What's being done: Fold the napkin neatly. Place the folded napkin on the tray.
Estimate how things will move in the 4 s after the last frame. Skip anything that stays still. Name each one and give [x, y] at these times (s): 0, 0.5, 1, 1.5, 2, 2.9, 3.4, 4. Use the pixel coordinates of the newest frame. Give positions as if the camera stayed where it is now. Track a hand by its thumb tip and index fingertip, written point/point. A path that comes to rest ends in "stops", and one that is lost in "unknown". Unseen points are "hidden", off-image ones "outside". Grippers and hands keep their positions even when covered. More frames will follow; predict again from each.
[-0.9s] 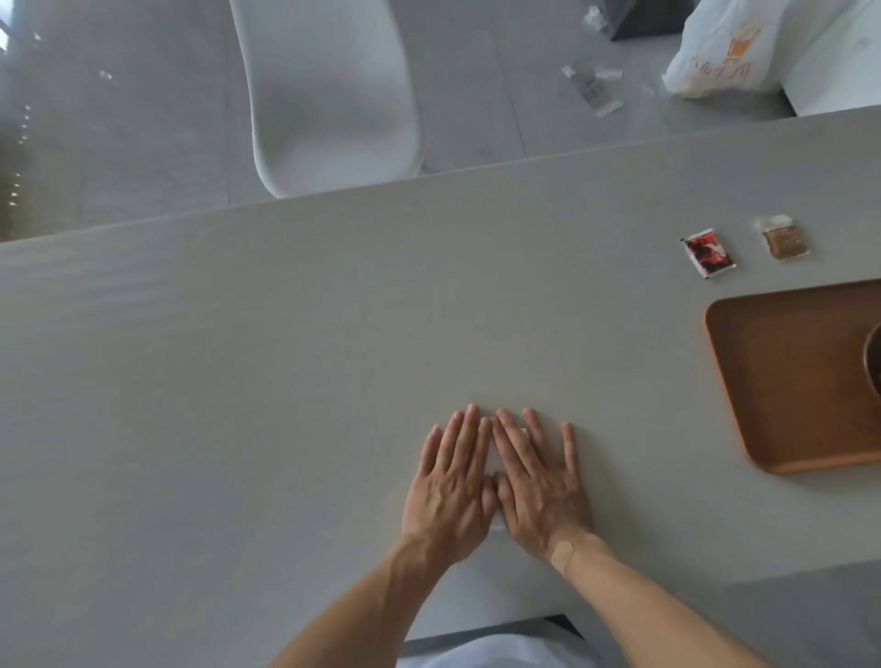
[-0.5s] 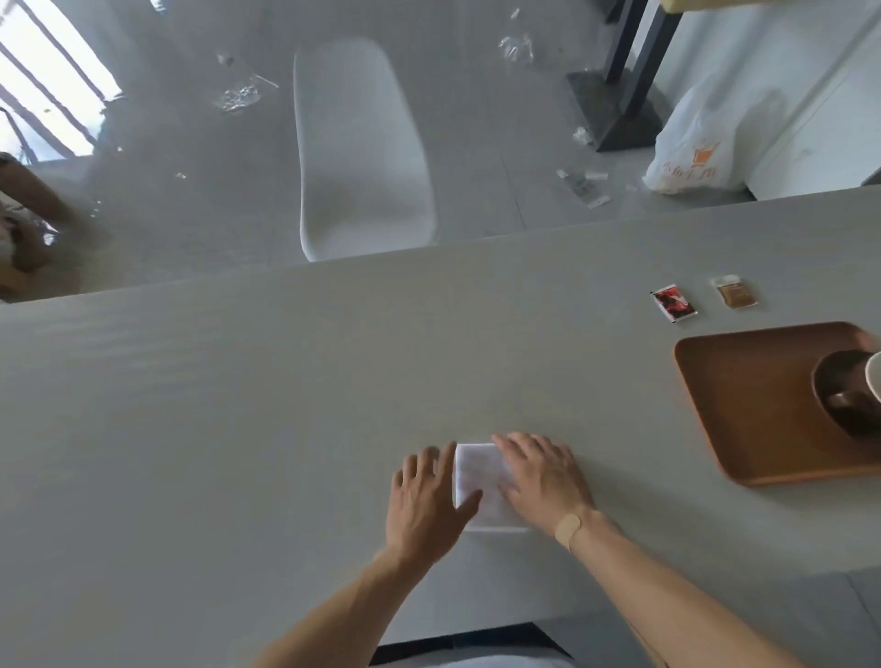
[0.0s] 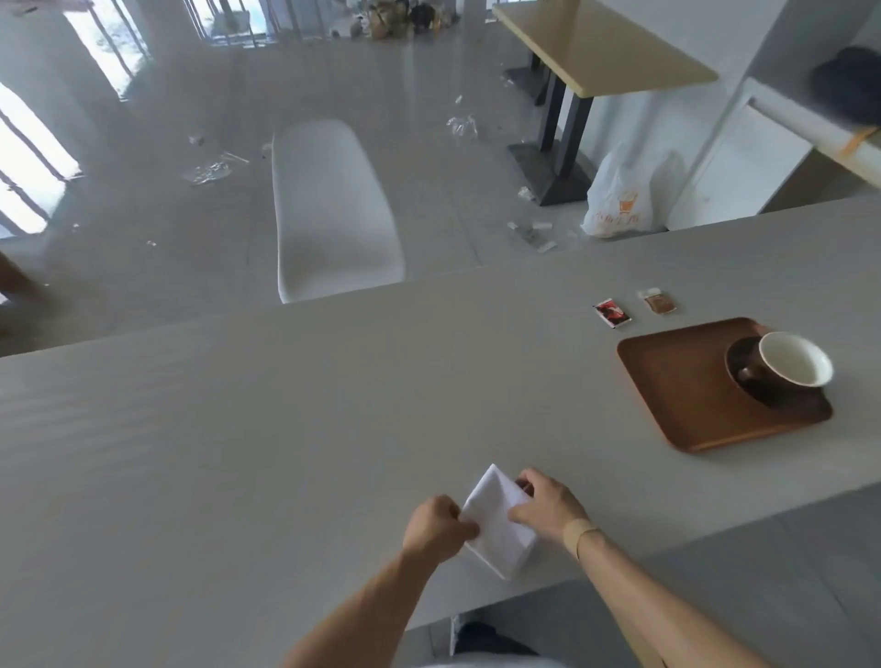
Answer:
white folded napkin: [500, 521] [547, 574] [793, 624] outside [817, 449] [697, 417] stops
left hand: [473, 529]/[462, 525] [516, 572]/[520, 550] [758, 614]/[749, 591] outside [784, 446]/[775, 437] [693, 428]/[679, 411] [682, 424]/[666, 416] [696, 422]/[669, 389]
right hand: [514, 513]/[515, 493] [575, 586]/[577, 555] outside/[852, 632] outside [878, 469]/[864, 433] [734, 423]/[716, 393] [725, 421]/[712, 392] [709, 428]/[696, 385]

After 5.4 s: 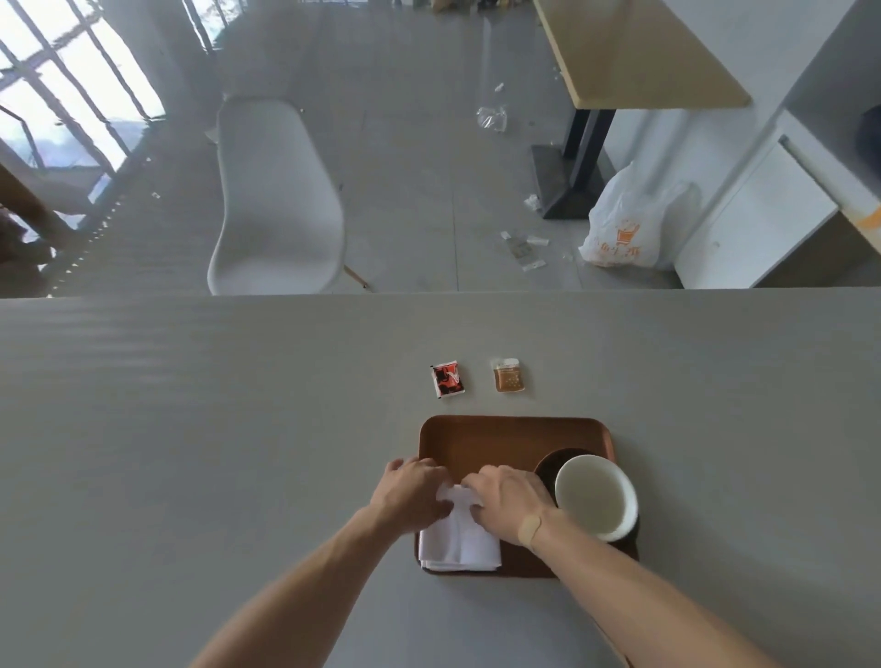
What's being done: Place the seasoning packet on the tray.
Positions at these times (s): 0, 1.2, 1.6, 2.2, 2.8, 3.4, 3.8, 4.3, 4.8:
red seasoning packet: [447, 379] [450, 377] [439, 386] [444, 448] stops
brown seasoning packet: [508, 376] [510, 377] [507, 388] [484, 453] [479, 446] stops
left hand: [448, 495]/[451, 479] [445, 379]/[440, 360] [428, 376]/[431, 375] [432, 430]/[441, 430] [441, 436]/[440, 426] [443, 463]/[444, 430] stops
right hand: [475, 496]/[469, 483] [508, 380]/[513, 359] [513, 382]/[513, 380] [486, 436]/[484, 436] [477, 436]/[477, 415] [478, 458]/[476, 422] stops

